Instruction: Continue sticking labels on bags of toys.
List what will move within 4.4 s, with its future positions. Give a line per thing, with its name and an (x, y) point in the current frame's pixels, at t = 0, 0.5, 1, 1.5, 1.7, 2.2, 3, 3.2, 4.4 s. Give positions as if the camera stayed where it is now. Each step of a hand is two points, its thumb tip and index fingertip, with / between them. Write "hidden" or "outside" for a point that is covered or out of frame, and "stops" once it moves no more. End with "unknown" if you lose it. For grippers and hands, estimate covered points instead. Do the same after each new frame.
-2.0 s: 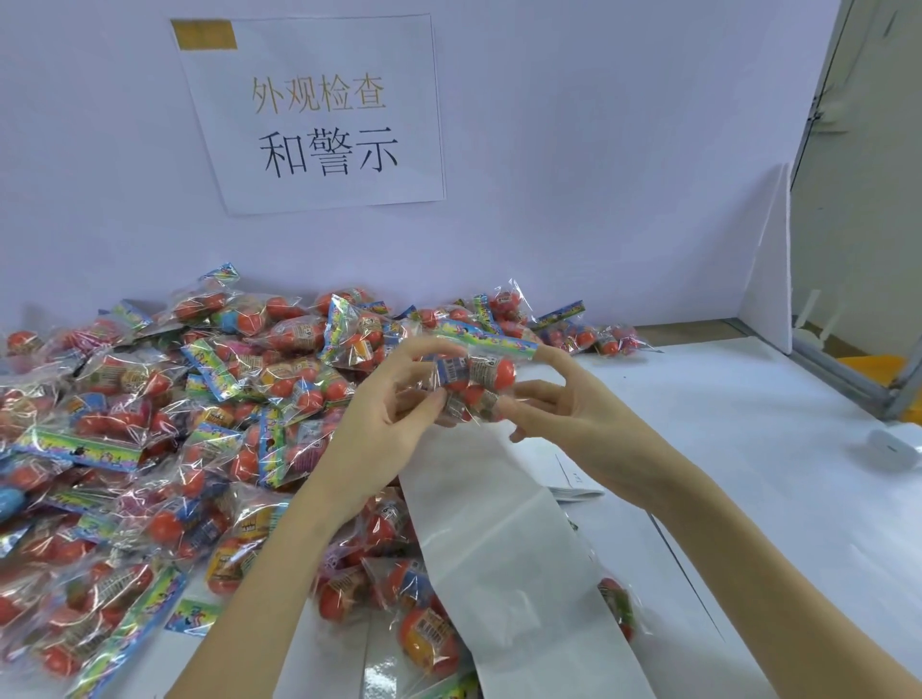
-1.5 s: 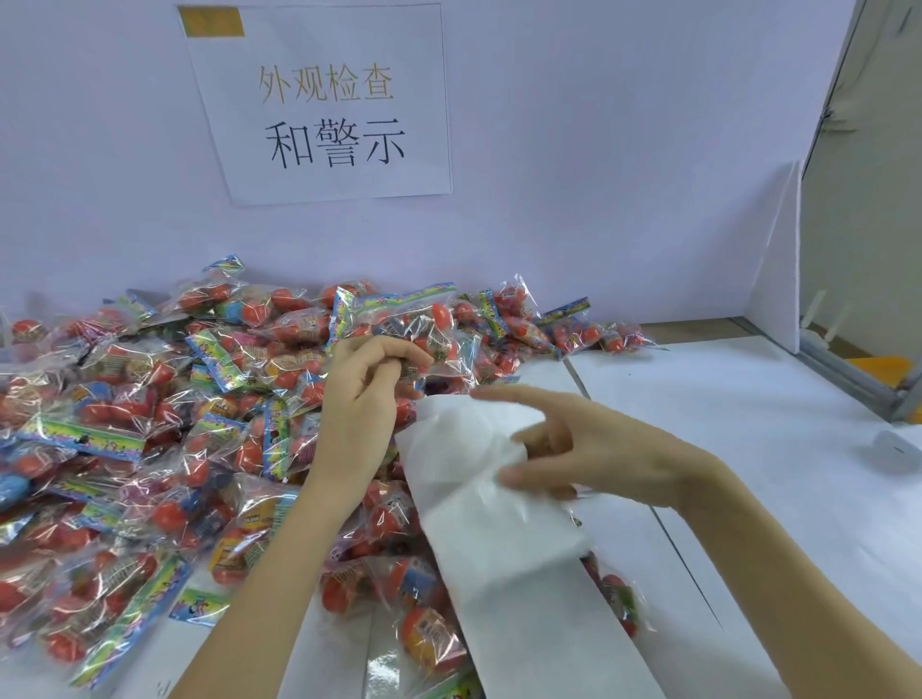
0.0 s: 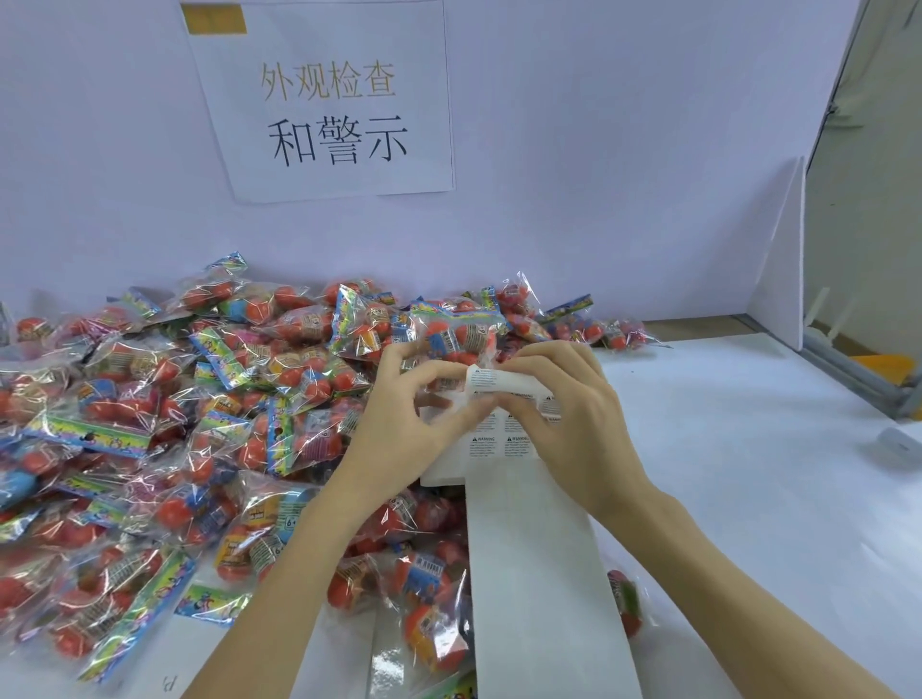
clear bag of red toy eggs: (455, 334) (460, 336) (438, 342) (456, 335) (463, 348) (432, 335) (474, 346) (475, 346) (521, 321)
small white warning sticker: hidden hidden hidden hidden (473, 412) (497, 364) (488, 384) (488, 380) (544, 327)
left hand: (492, 398)/(484, 374) (478, 392)/(468, 387) (456, 376)/(458, 374) (454, 397)/(471, 369) (456, 406)/(474, 393) (414, 387)/(443, 357) (467, 383)/(481, 347) (485, 383)/(483, 358) (509, 416)/(450, 319)
right hand: (502, 389)/(506, 369) (501, 394)/(499, 368) (516, 372)/(507, 358) (495, 406)/(484, 383) (488, 411)/(478, 396) (515, 371)/(509, 362) (501, 384)/(501, 382) (501, 387)/(500, 385) (552, 328)/(521, 331)

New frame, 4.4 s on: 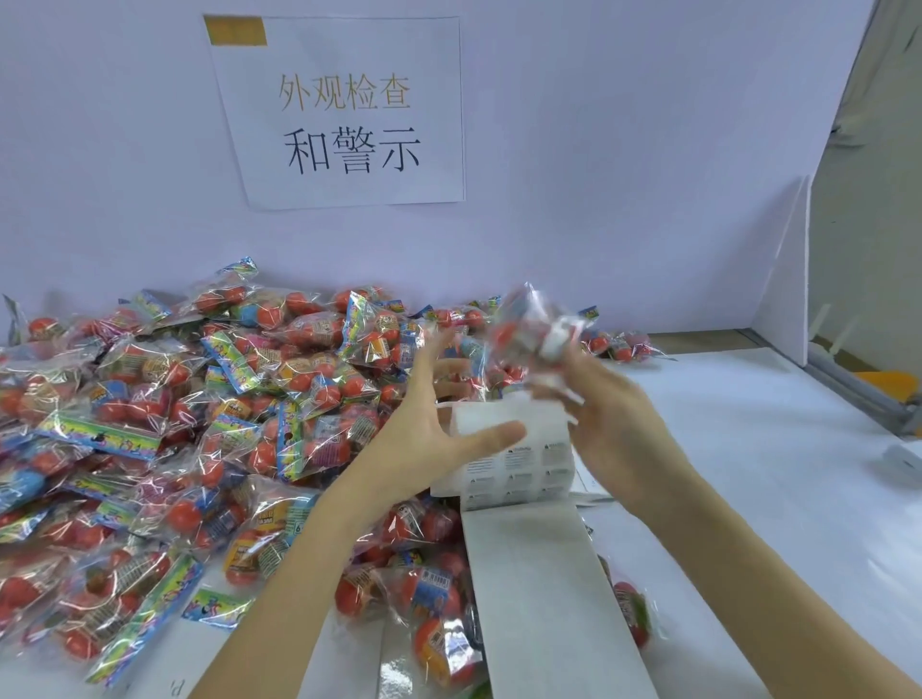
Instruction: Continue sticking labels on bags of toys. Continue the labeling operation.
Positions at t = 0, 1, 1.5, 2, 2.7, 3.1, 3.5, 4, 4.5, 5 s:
clear bag of red toy eggs: hidden (401, 351) (426, 341) (501, 408) (498, 410) (491, 412) (498, 419) (504, 418) (511, 384) (476, 398)
left hand: (521, 425)/(462, 328) (494, 429)/(432, 400) (452, 366)/(416, 330) (494, 412)/(494, 369) (469, 373)/(478, 374) (457, 375)/(453, 381) (458, 374)/(461, 380) (469, 377)/(464, 383) (472, 392)/(473, 393) (461, 369)/(469, 381)
right hand: (564, 340)/(532, 342) (509, 411)/(497, 419) (515, 420)/(502, 402) (553, 398)/(534, 377) (537, 376)/(537, 382) (522, 388)/(526, 380) (523, 383)/(518, 396) (545, 368)/(522, 375) (503, 402)/(510, 382) (511, 399)/(513, 382)

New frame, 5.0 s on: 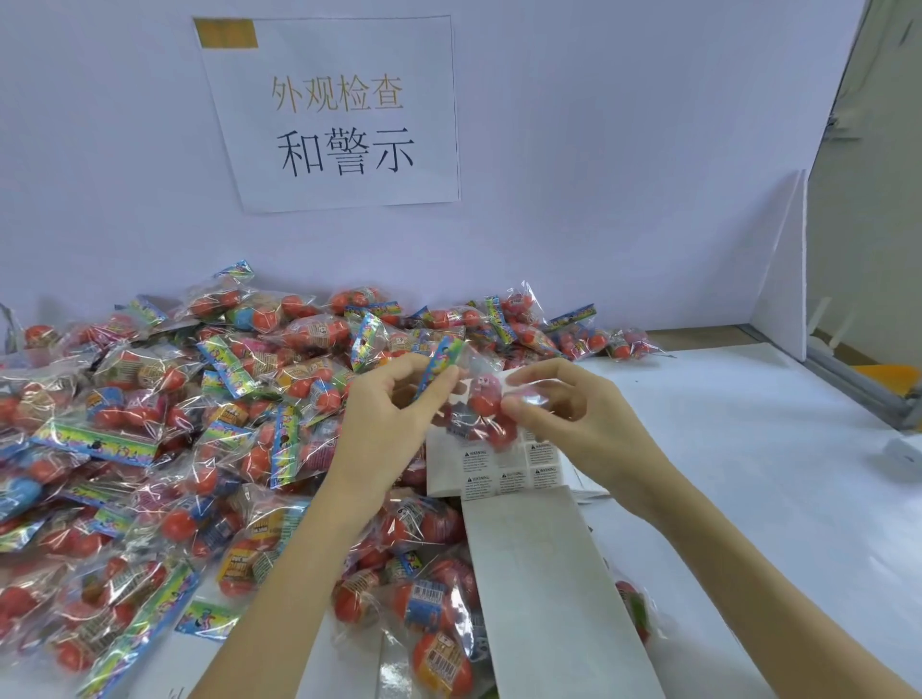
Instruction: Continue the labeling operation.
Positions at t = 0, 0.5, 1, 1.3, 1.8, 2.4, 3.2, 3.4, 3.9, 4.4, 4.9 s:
clear bag of red toy eggs: (473, 399) (485, 408) (483, 410) (476, 386) (498, 436) (503, 437) (510, 356) (501, 366) (498, 378) (493, 395) (488, 394)
left hand: (457, 370)/(465, 382) (466, 375)/(466, 389) (451, 373)/(450, 393) (440, 379)/(439, 366) (454, 383)/(456, 384) (445, 378)/(446, 388) (491, 434)/(507, 405) (491, 382)/(457, 355) (484, 379)/(481, 365) (478, 389)/(486, 379) (453, 361)/(483, 372)
right hand: (507, 401)/(509, 382) (523, 380)/(513, 374) (542, 367)/(512, 367) (531, 382)/(515, 378) (530, 374)/(515, 396) (535, 373)/(531, 404) (532, 368)/(524, 366) (521, 381)/(520, 364) (514, 392)/(503, 376) (501, 403)/(503, 383) (518, 375)/(502, 391)

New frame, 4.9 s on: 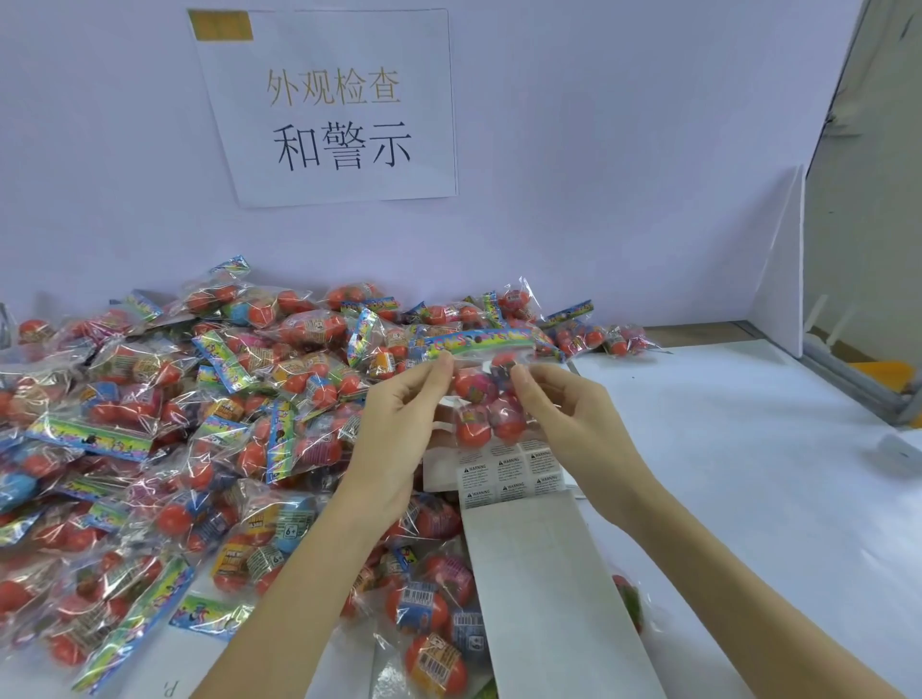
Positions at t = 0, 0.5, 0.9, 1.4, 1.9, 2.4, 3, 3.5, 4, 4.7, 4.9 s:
clear bag of red toy eggs: (484, 389) (407, 368) (390, 355) (443, 365) (443, 364) (444, 366) (402, 343) (451, 346) (463, 365) (470, 361) (464, 357)
small white warning sticker: hidden hidden hidden hidden hidden (477, 414) (534, 351) (523, 372) (495, 399) (493, 388) (498, 381)
left hand: (449, 355)/(479, 367) (407, 353)/(380, 304) (435, 375)/(443, 365) (472, 414)/(470, 420) (466, 403)/(470, 422) (461, 398)/(465, 424) (438, 378)/(455, 355) (469, 384)/(473, 321) (488, 416)/(494, 347) (490, 397)/(499, 354) (485, 392)/(489, 343)
right hand: (514, 370)/(498, 386) (502, 417)/(489, 380) (488, 443)/(485, 425) (499, 420)/(497, 410) (502, 420)/(496, 397) (502, 423)/(491, 405) (550, 353)/(540, 350) (531, 363)/(525, 373) (506, 390)/(511, 396) (500, 397)/(504, 390) (498, 386)/(547, 339)

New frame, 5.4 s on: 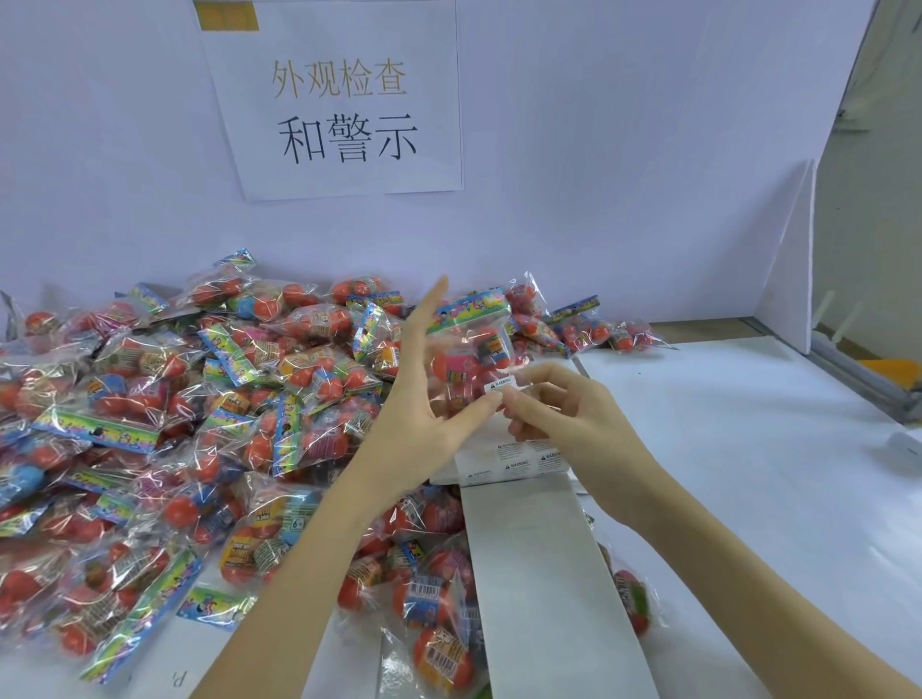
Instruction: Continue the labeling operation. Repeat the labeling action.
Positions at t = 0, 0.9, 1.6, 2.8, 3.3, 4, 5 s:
clear bag of red toy eggs: (473, 353) (469, 375) (518, 327) hidden hidden hidden hidden
clear bag of red toy eggs: hidden hidden hidden (422, 352) (423, 348) (498, 408) (512, 422)
long white strip of warning labels: (532, 536) (532, 536) (532, 536) (536, 514) (540, 513) (547, 515) (547, 515)
left hand: (499, 391)/(452, 285) (441, 344)/(429, 380) (417, 336)/(452, 367) (403, 404)/(409, 403) (421, 387)/(419, 348) (492, 390)/(482, 338) (474, 367)/(483, 394)
right hand: (505, 392)/(503, 386) (517, 373)/(497, 374) (549, 346)/(527, 351) (493, 430)/(479, 449) (481, 447)/(480, 443) (543, 403)/(516, 396) (568, 336)/(511, 368)

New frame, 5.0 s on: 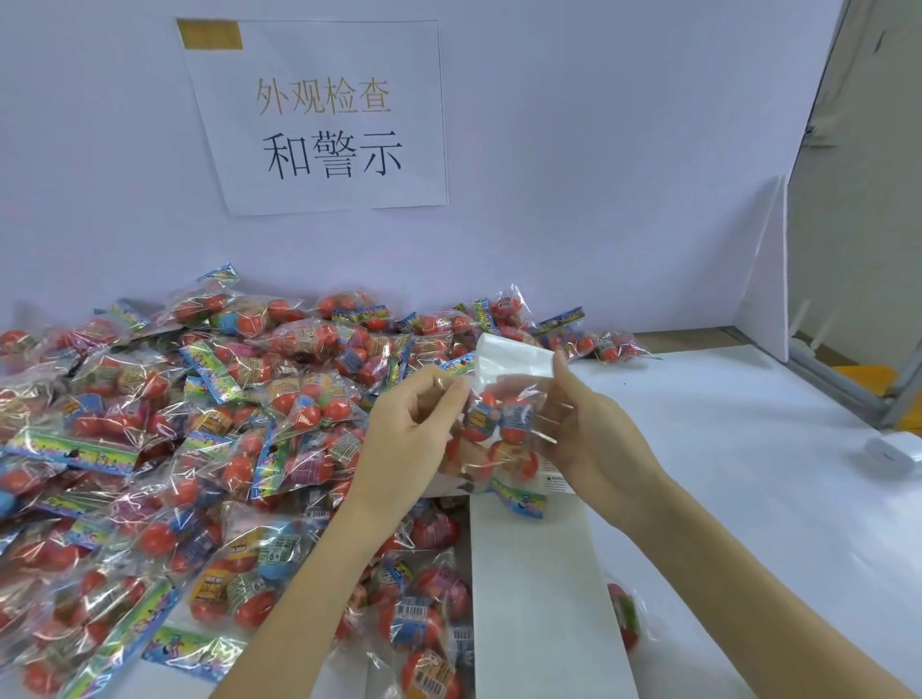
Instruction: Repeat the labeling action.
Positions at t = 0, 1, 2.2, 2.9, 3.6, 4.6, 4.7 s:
clear bag of red toy eggs: (498, 435) (508, 408) (496, 386) (474, 379) (487, 400) (484, 396) (481, 394)
left hand: (460, 381)/(469, 408) (460, 382)/(462, 386) (462, 388)/(469, 401) (453, 369)/(455, 391) (456, 370)/(465, 374) (441, 368)/(453, 380) (432, 363)/(443, 388)
right hand: (552, 349)/(497, 381) (557, 351)/(522, 369) (548, 358)/(536, 384) (508, 401)/(515, 394) (527, 369)/(504, 378) (535, 376)/(522, 390) (539, 371)/(527, 380)

